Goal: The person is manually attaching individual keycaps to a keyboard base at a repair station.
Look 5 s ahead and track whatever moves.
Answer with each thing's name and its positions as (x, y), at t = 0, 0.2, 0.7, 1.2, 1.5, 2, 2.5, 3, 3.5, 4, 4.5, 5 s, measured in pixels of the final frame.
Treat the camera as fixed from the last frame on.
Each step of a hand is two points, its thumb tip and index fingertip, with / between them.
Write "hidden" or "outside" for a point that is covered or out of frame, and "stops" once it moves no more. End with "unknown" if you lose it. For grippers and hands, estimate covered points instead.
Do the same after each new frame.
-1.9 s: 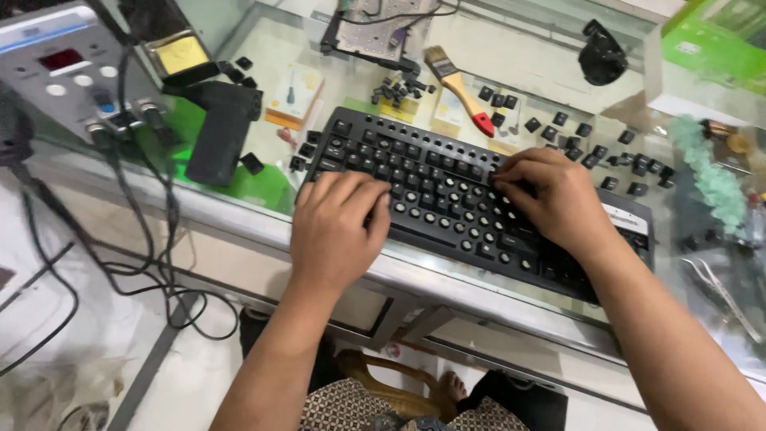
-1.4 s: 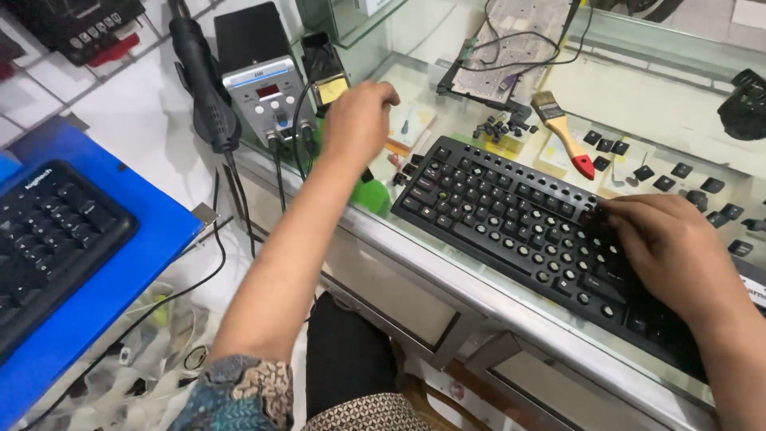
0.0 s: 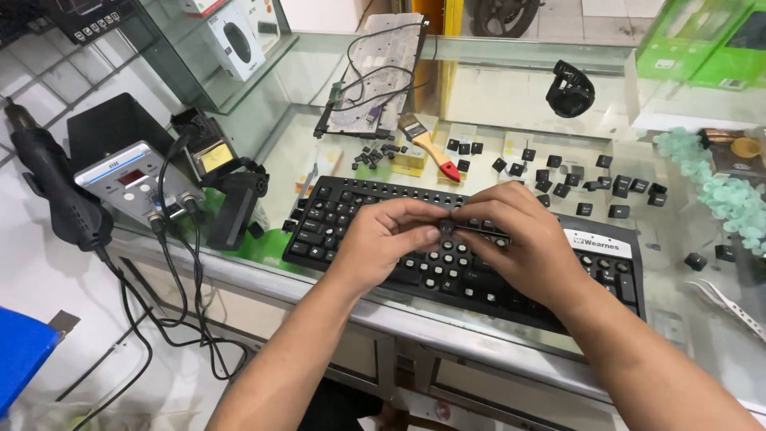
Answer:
small black keycap: (446, 226) (447, 225) (541, 201) (547, 213) (573, 201) hidden hidden hidden hidden hidden hidden hidden
small black keycap: hidden hidden hidden hidden hidden hidden hidden hidden hidden (310, 149) (456, 219) (504, 193)
left hand: (439, 233)/(442, 211) (439, 226)/(449, 194) (379, 229)/(382, 200) (351, 237)/(360, 225) (355, 239)/(364, 227) (342, 231)/(352, 221) (236, 186)/(269, 179) (252, 153)/(267, 159) (242, 158)/(251, 162) (302, 154)/(318, 144) (446, 225)/(463, 194) (499, 201)/(499, 190)
right hand: (456, 230)/(454, 215) (455, 230)/(451, 209) (539, 198)/(534, 179) (559, 219)/(553, 205) (582, 211)/(578, 199) (573, 212)/(568, 195) (549, 191)/(546, 179) (536, 202)/(532, 195) (534, 205)/(531, 197) (530, 210)/(523, 198) (473, 242)/(470, 213) (508, 200)/(510, 176)

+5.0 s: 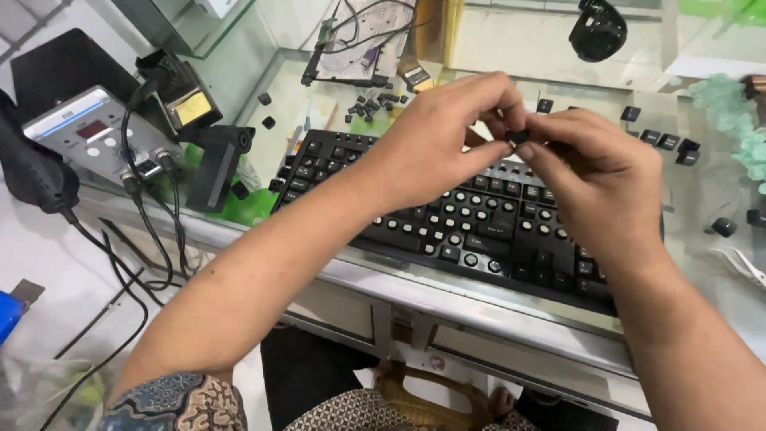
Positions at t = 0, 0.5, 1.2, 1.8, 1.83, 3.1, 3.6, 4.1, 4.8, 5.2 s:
small black keycap: (517, 138) (428, 153) (346, 155) (349, 155) (349, 155) hidden hidden hidden hidden hidden
small black keycap: (264, 98) (264, 98) (264, 98) (264, 98) (264, 98) (364, 125) (477, 171) (474, 173) (420, 174) (416, 179)
left hand: (510, 147)/(512, 133) (421, 162)/(425, 150) (344, 161)/(347, 153) (345, 161)/(353, 152) (345, 161)/(354, 152) (358, 136)/(365, 109) (468, 177)/(469, 162) (387, 117)/(396, 112) (374, 135)/(382, 135) (372, 137)/(381, 135)
right hand: (520, 147)/(524, 117) (489, 181)/(500, 126) (482, 200)/(486, 144) (481, 202)/(484, 144) (481, 202)/(484, 144) (474, 191)/(464, 165) (481, 185)/(476, 160) (483, 184)/(474, 163) (434, 183)/(425, 168) (427, 186)/(420, 173)

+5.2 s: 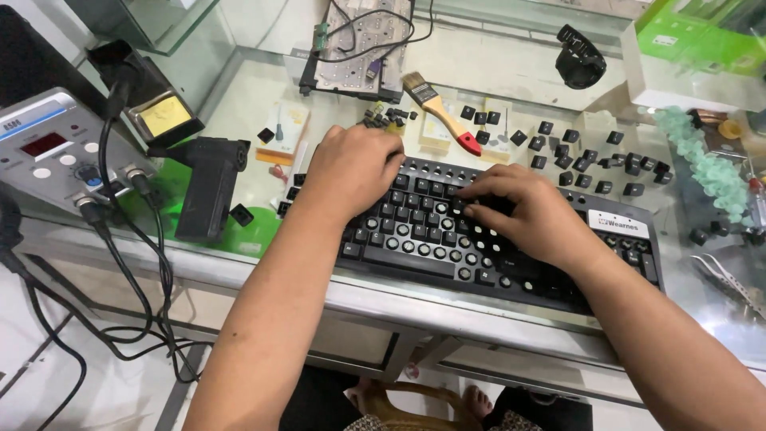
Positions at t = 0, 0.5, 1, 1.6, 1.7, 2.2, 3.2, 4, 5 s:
small black keycap: (266, 135) (266, 135) (266, 135) (333, 146) (347, 149) (431, 162) (482, 198) (485, 192) hidden
left hand: (398, 157)/(403, 154) (398, 159)/(404, 153) (396, 162)/(401, 157) (304, 122)/(327, 114) (254, 124)/(277, 125) (430, 173)/(425, 144) (482, 208)/(500, 196) (446, 208)/(452, 208) (431, 207)/(436, 215)
right hand: (470, 211)/(461, 197) (469, 216)/(462, 203) (468, 217)/(463, 219) (494, 200)/(476, 191) (502, 193)/(486, 185) (501, 200)/(493, 186) (487, 197)/(479, 186) (492, 202)/(481, 188) (594, 150)/(590, 144)

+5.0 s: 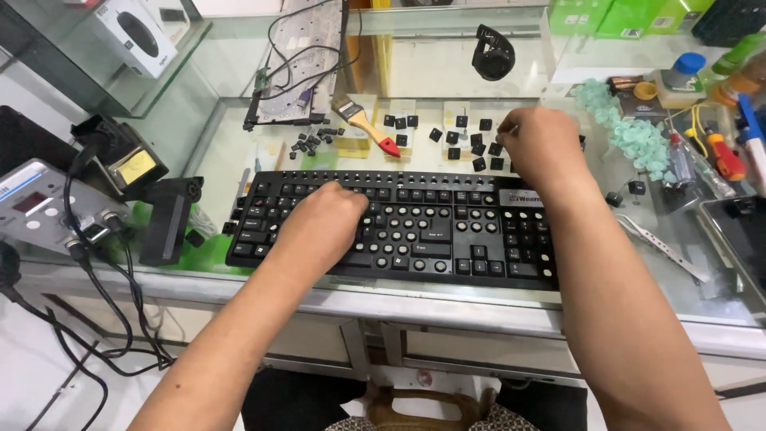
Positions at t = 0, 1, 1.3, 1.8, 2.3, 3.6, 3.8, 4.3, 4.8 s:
small black keycap: (502, 132) (387, 205) (382, 206) (387, 209) (392, 212) hidden hidden hidden hidden
small black keycap: hidden hidden hidden hidden hidden (288, 168) (347, 200) (378, 191) (391, 180)
left hand: (352, 213)/(359, 218) (288, 194)/(292, 190) (289, 196)/(291, 193) (288, 199)/(290, 196) (252, 190)/(261, 185) (282, 172)/(290, 152) (342, 207)/(341, 182) (382, 198)/(375, 182) (369, 180)/(378, 163)
right hand: (509, 139)/(505, 133) (400, 200)/(390, 197) (394, 210)/(385, 203) (391, 214)/(392, 206) (396, 218)/(395, 213) (396, 199)/(389, 192) (384, 206)/(375, 193) (389, 196)/(384, 180) (400, 187)/(400, 162)

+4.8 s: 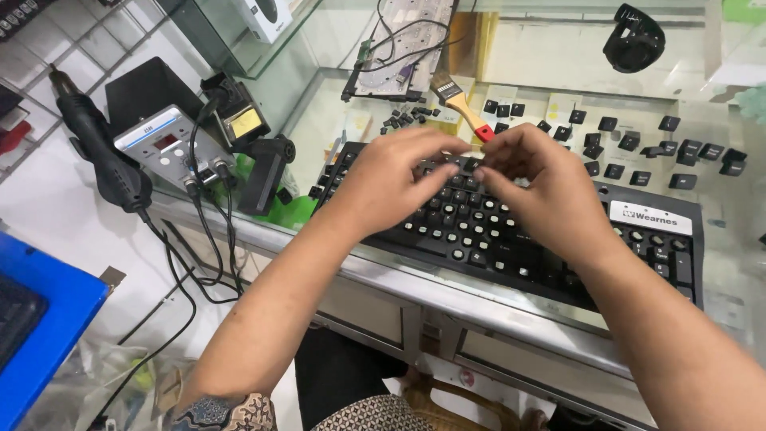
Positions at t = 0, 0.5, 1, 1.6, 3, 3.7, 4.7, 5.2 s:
small black keycap: (475, 166) (537, 145) hidden hidden hidden hidden hidden hidden
black Ctrl keycap: (285, 195) (285, 195) (285, 195) (306, 180) (447, 242) (449, 251) stops
left hand: (453, 163)/(467, 146) (346, 156)/(355, 154) (262, 163)/(282, 153) (296, 183)/(305, 181) (378, 233)/(379, 224) (370, 235)/(372, 223) stops
right hand: (484, 176)/(490, 149) (549, 147)/(538, 149) (534, 144)/(539, 132) (515, 152)/(515, 145) (453, 251)/(445, 245) (459, 259)/(445, 250) (451, 262)/(453, 252) (454, 262)/(450, 253)

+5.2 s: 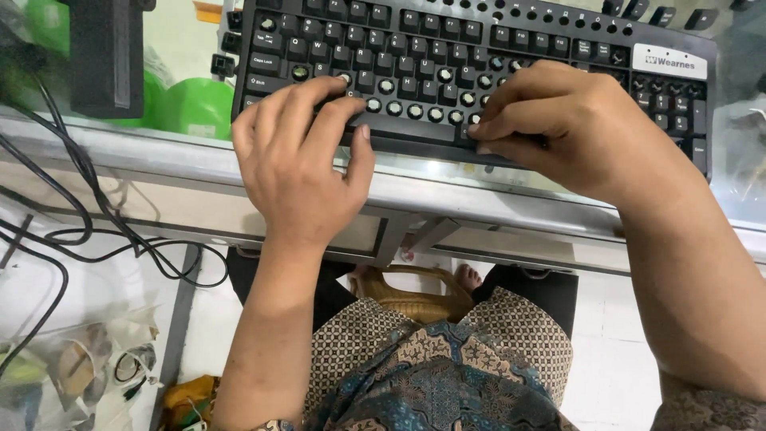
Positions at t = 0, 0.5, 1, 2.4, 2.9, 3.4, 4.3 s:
black Ctrl keycap: (468, 135) (471, 134) (475, 124) (524, 142) (525, 142) (523, 143) (547, 147)
right hand: (485, 147)/(479, 135) (540, 116)/(477, 137) (486, 136)/(490, 121) (540, 149)/(545, 145) (578, 161)/(536, 143) (537, 154)/(536, 138) (560, 160)/(567, 155)

